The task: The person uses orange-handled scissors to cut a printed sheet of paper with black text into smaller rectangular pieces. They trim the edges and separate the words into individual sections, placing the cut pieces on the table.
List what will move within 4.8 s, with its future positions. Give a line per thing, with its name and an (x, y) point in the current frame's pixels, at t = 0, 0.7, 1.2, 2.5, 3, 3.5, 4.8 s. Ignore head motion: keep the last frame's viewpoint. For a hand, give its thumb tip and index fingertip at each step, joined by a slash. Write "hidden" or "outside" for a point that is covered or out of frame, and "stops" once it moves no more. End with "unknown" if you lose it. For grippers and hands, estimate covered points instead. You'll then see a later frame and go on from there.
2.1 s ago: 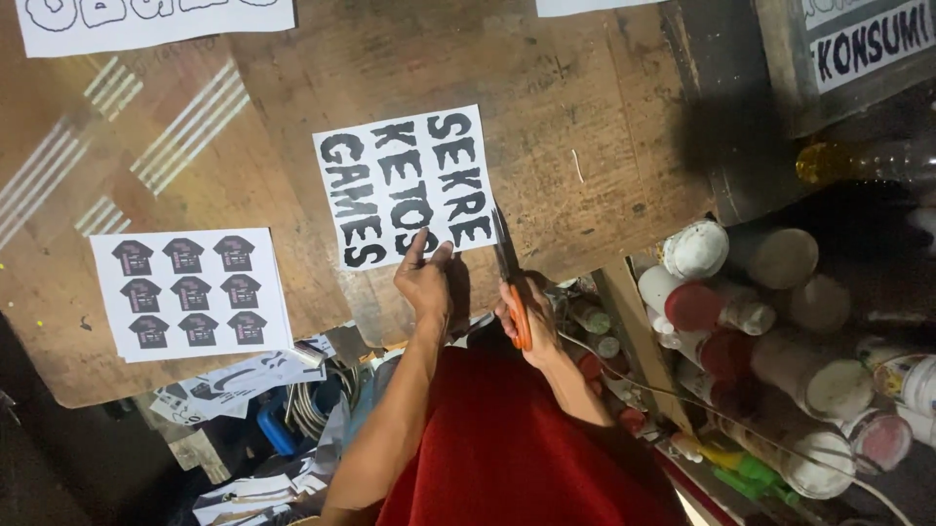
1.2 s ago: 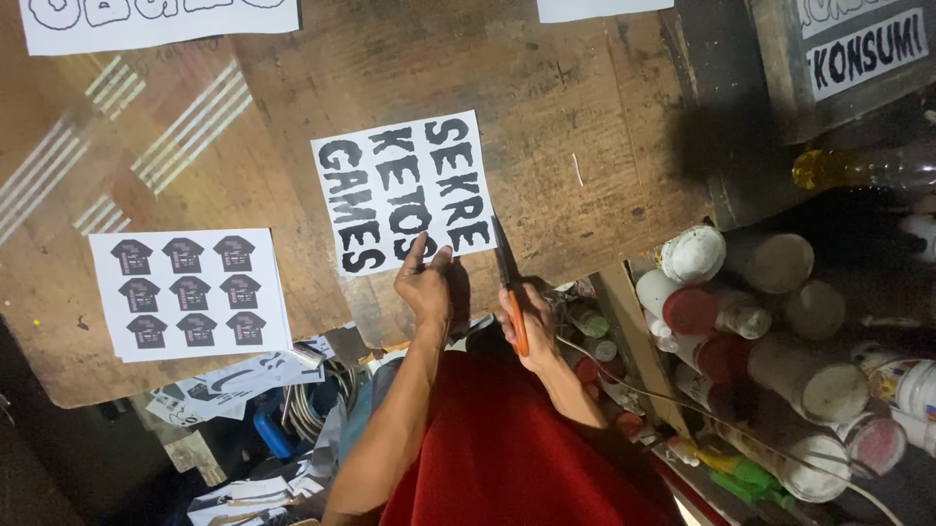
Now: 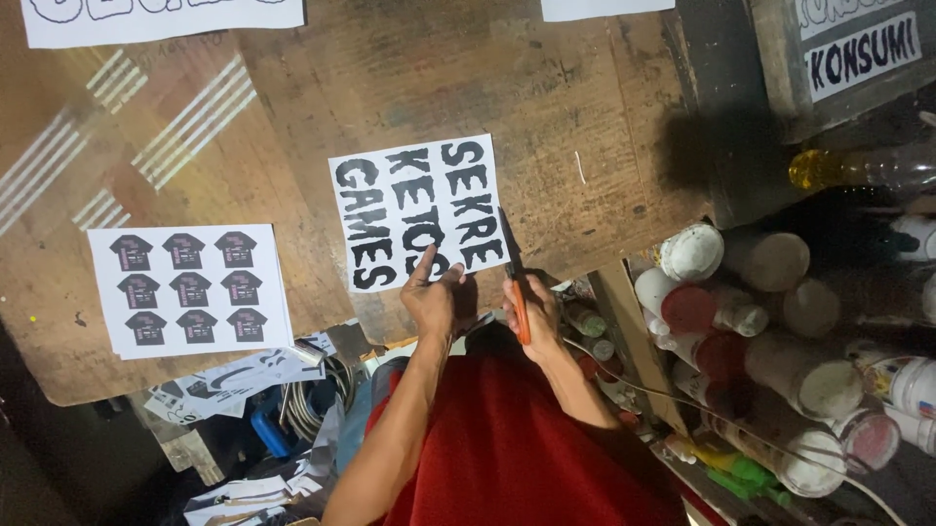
orange-handled scissors: (515, 278) (518, 270) (523, 262) (526, 224) (537, 233) (543, 201) (503, 290)
white sheet printed KETOS GAMES: (418, 213) (427, 223) (432, 228) (441, 233) (414, 226) (439, 244) (421, 194)
long thin white paper strip: hidden hidden hidden hidden (519, 221) (566, 160) (557, 188)
left hand: (461, 269)/(434, 248) (465, 277)/(437, 256) (466, 282)/(437, 259) (471, 289)/(443, 265) (439, 289)/(413, 259) (392, 295)/(396, 232) (406, 269)/(385, 238)
right hand: (506, 281)/(512, 286) (509, 273)/(515, 279) (517, 271)/(521, 269) (517, 228)/(524, 238) (549, 216)/(555, 243) (522, 215)/(543, 193) (490, 300)/(503, 277)

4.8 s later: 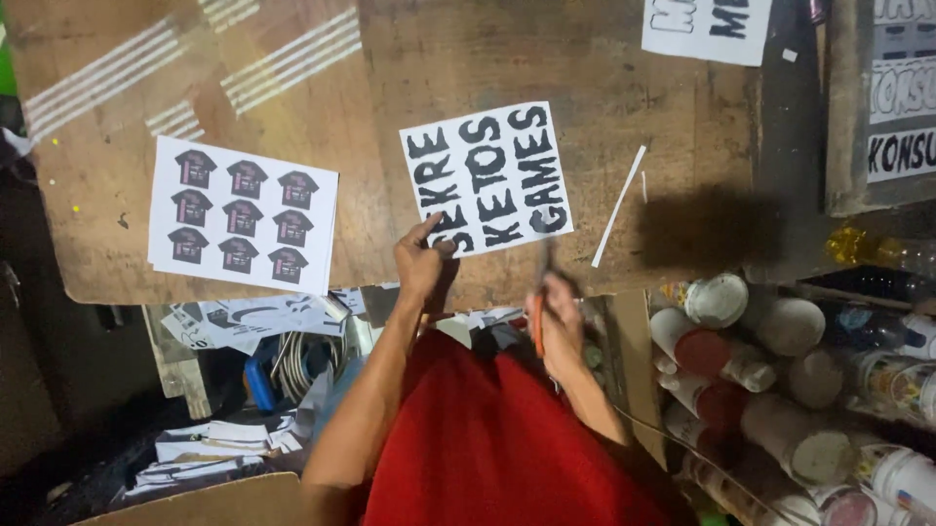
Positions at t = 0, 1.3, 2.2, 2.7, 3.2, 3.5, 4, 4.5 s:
orange-handled scissors: (543, 289) (495, 304) (499, 289) (500, 277) (498, 269) (502, 259) (499, 246) (496, 229)
white sheet printed KETOS GAMES: (486, 180) (492, 188) (499, 202) (504, 210) (504, 214) (508, 216) stops
left hand: (453, 247)/(440, 213) (461, 258)/(441, 221) (468, 269)/(448, 231) (471, 274)/(453, 235) (474, 276)/(452, 235) stops
right hand: (529, 295)/(544, 277) (488, 311)/(489, 308) (493, 290)/(492, 293) (496, 278)/(496, 288) (492, 271)/(498, 286) (493, 260)/(501, 271) (489, 247)/(497, 256) (482, 228)/(489, 236)

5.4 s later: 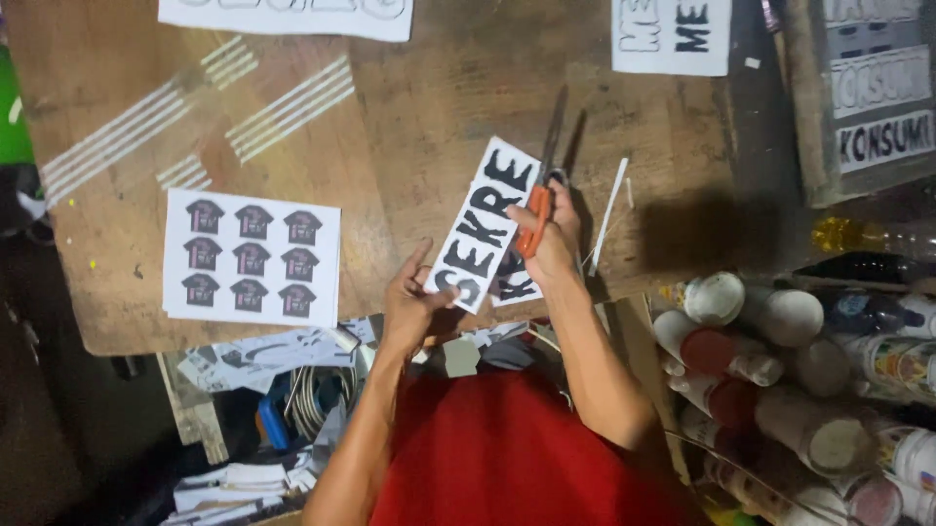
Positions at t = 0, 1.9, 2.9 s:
orange-handled scissors: (543, 183) (680, 311) (593, 312)
white sheet printed KETOS GAMES: (515, 278) (515, 278) (542, 243)
paper piece printed SEKRE: (481, 225) outside hidden
left hand: (463, 291)/(433, 238) outside (496, 223)/(480, 174)
right hand: (504, 209)/(538, 180) (643, 374)/(663, 337) (566, 325)/(600, 313)

